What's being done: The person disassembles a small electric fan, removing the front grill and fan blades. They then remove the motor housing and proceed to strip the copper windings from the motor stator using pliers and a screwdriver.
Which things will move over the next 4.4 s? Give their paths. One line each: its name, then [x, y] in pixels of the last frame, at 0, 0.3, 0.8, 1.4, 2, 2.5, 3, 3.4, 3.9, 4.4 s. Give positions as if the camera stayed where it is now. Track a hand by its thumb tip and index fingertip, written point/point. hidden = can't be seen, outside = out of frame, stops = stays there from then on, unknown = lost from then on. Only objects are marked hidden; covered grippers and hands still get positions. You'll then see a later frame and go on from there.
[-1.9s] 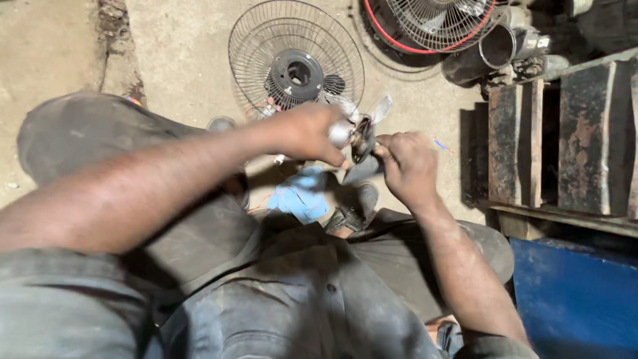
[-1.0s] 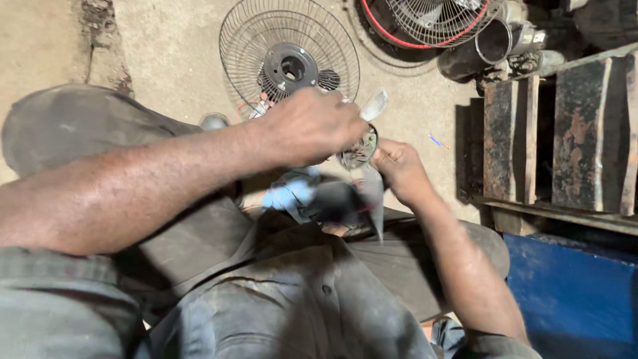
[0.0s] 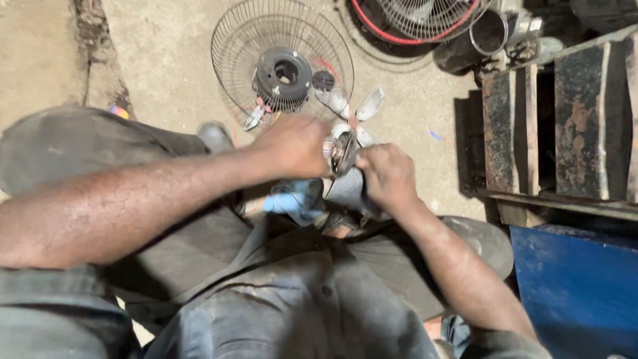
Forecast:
fan motor rotor with end cap: [340, 153] [335, 143] [343, 131] [333, 145] [338, 136] [344, 150] [354, 142] [340, 142] [336, 157] [337, 153]
gray sandpaper sheet: [351, 189] [340, 197] [354, 175] [339, 201] [349, 178] [365, 210] [355, 205] [351, 180] [377, 125] [385, 113]
left hand: [321, 165]/[318, 149] [319, 149]/[322, 138] [327, 138]/[333, 114] [307, 153]/[316, 135] [323, 157]/[329, 125] [323, 136]/[331, 127] [330, 131]/[347, 116] [322, 161]/[322, 146] [327, 157]/[327, 141] [327, 171]/[327, 154]
right hand: [358, 163]/[359, 158] [357, 151]/[353, 152] [365, 147]/[362, 142] [347, 157]/[351, 166] [361, 145]/[365, 139] [356, 142]/[358, 152] [364, 144]/[356, 152] [367, 152]/[369, 148] [365, 162]/[364, 152] [369, 153]/[369, 148]

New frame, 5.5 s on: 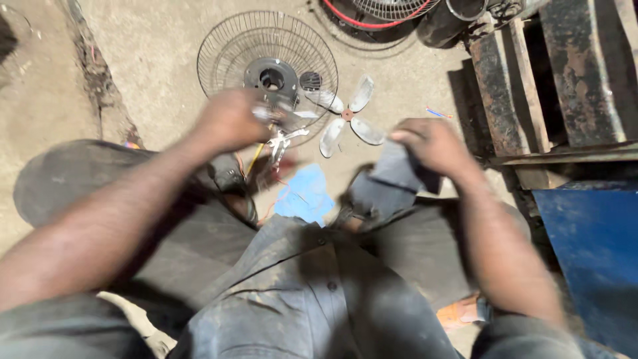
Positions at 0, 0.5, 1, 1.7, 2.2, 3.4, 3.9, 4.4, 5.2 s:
fan motor rotor with end cap: [276, 116] [294, 121] [321, 142] [326, 141] [324, 144] [328, 152] stops
gray sandpaper sheet: [391, 179] [342, 181] [306, 188] stops
left hand: [287, 130]/[278, 107] [290, 142]/[284, 114] [295, 143]/[299, 124] [314, 161]/[314, 121] [321, 169]/[324, 129] [324, 156]/[320, 158] [322, 156]/[321, 156] [324, 155]/[324, 154] [319, 158]/[319, 153]
right hand: [389, 135]/[389, 133] [341, 181]/[341, 167] [334, 184]/[338, 105] [320, 177]/[340, 111] [321, 176]/[337, 115] [320, 183]/[326, 125] [322, 177]/[324, 127] stops

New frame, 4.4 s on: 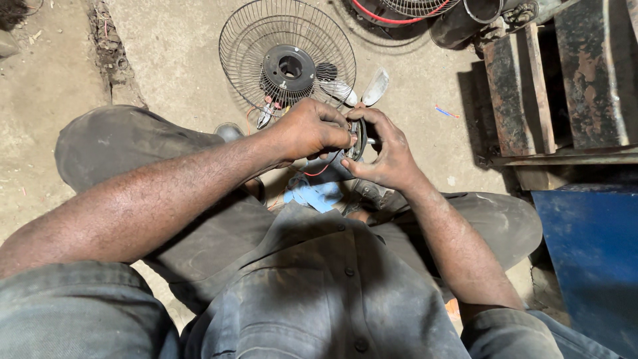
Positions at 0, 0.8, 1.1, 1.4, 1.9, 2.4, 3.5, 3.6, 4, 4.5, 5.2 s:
fan motor rotor with end cap: [354, 139] [351, 138] [353, 141] [352, 141] [353, 141] [353, 142] [350, 144] [349, 146] [351, 139] [381, 138] [368, 135]
left hand: [350, 141]/[348, 140] [345, 144]/[344, 139] [347, 146]/[345, 142] [347, 147]/[345, 142] [347, 146]/[345, 141] [348, 149]/[346, 145] [349, 160]/[342, 135] [348, 161]/[338, 130] [348, 160]/[345, 120] [375, 129]/[374, 119] [344, 139]/[361, 116]
right hand: [345, 162]/[353, 114] [346, 163]/[348, 115] [345, 166]/[350, 118] [344, 165]/[352, 119] [346, 164]/[351, 118] [345, 166]/[352, 119] [343, 170]/[356, 124] [344, 172]/[359, 126] [347, 172]/[368, 121] [392, 172]/[374, 113] [364, 170]/[385, 105]

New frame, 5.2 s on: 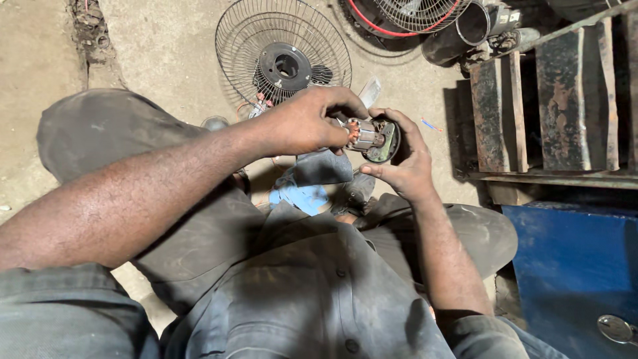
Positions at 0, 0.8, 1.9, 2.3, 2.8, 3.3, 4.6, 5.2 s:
fan motor rotor with end cap: [370, 138] [375, 140] [369, 143] [358, 147] [344, 146] [342, 146] [348, 136] [370, 133]
left hand: [348, 138]/[365, 118] [365, 159]/[378, 121] [360, 152]/[358, 131] [355, 137]/[353, 132] [351, 122]/[354, 123] [348, 127]/[349, 116] [348, 102]/[343, 101] [373, 158]/[363, 104]
right hand: [361, 172]/[387, 110] [358, 160]/[391, 110] [341, 154]/[372, 115] [335, 162]/[363, 119] [328, 172]/[351, 119] [327, 175]/[344, 123] [334, 166]/[349, 122] [334, 151]/[371, 117]

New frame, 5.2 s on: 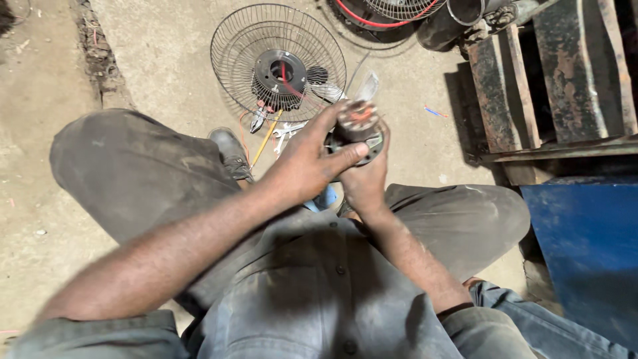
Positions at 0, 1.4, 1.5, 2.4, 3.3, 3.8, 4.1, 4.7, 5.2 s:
fan motor rotor with end cap: [359, 128] [332, 176] stops
left hand: [364, 152]/[348, 100] [335, 169]/[339, 164] [336, 170]/[342, 166] [333, 169]/[343, 168] [332, 172]/[336, 164] [340, 181]/[334, 160] [333, 176]/[334, 161] [336, 181]/[335, 167] [333, 175]/[339, 166]
right hand: [326, 150]/[360, 112] [345, 201]/[345, 187] [343, 204]/[344, 188] [344, 204]/[342, 195] [341, 192]/[345, 187] [342, 190]/[347, 200] [350, 195]/[347, 194] [342, 198]/[348, 194] [348, 198]/[352, 181]

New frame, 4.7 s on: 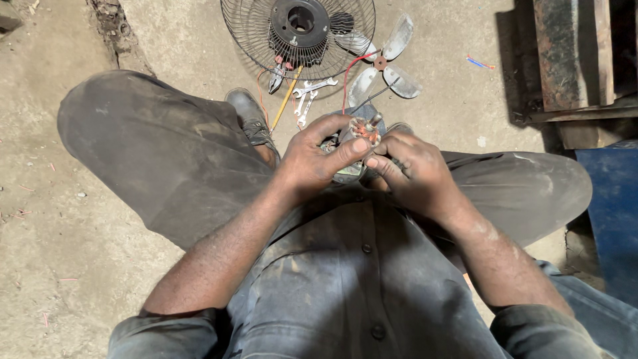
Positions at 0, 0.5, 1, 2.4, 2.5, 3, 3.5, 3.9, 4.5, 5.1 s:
left hand: [364, 145]/[363, 129] [361, 138]/[367, 128] [363, 137]/[365, 128] [354, 126]/[361, 124] [353, 128]/[362, 125] [360, 156]/[359, 123] [348, 139]/[366, 123] [363, 152]/[364, 123] [355, 134]/[370, 128] [353, 143]/[371, 130]
right hand: [369, 163]/[376, 159] [377, 163]/[381, 145] [368, 168]/[372, 159] [372, 167]/[375, 161] [371, 170]/[377, 161] [367, 169]/[373, 159] [376, 169]/[379, 161] [372, 166]/[379, 173] [375, 173]/[379, 164] [381, 181]/[383, 168]

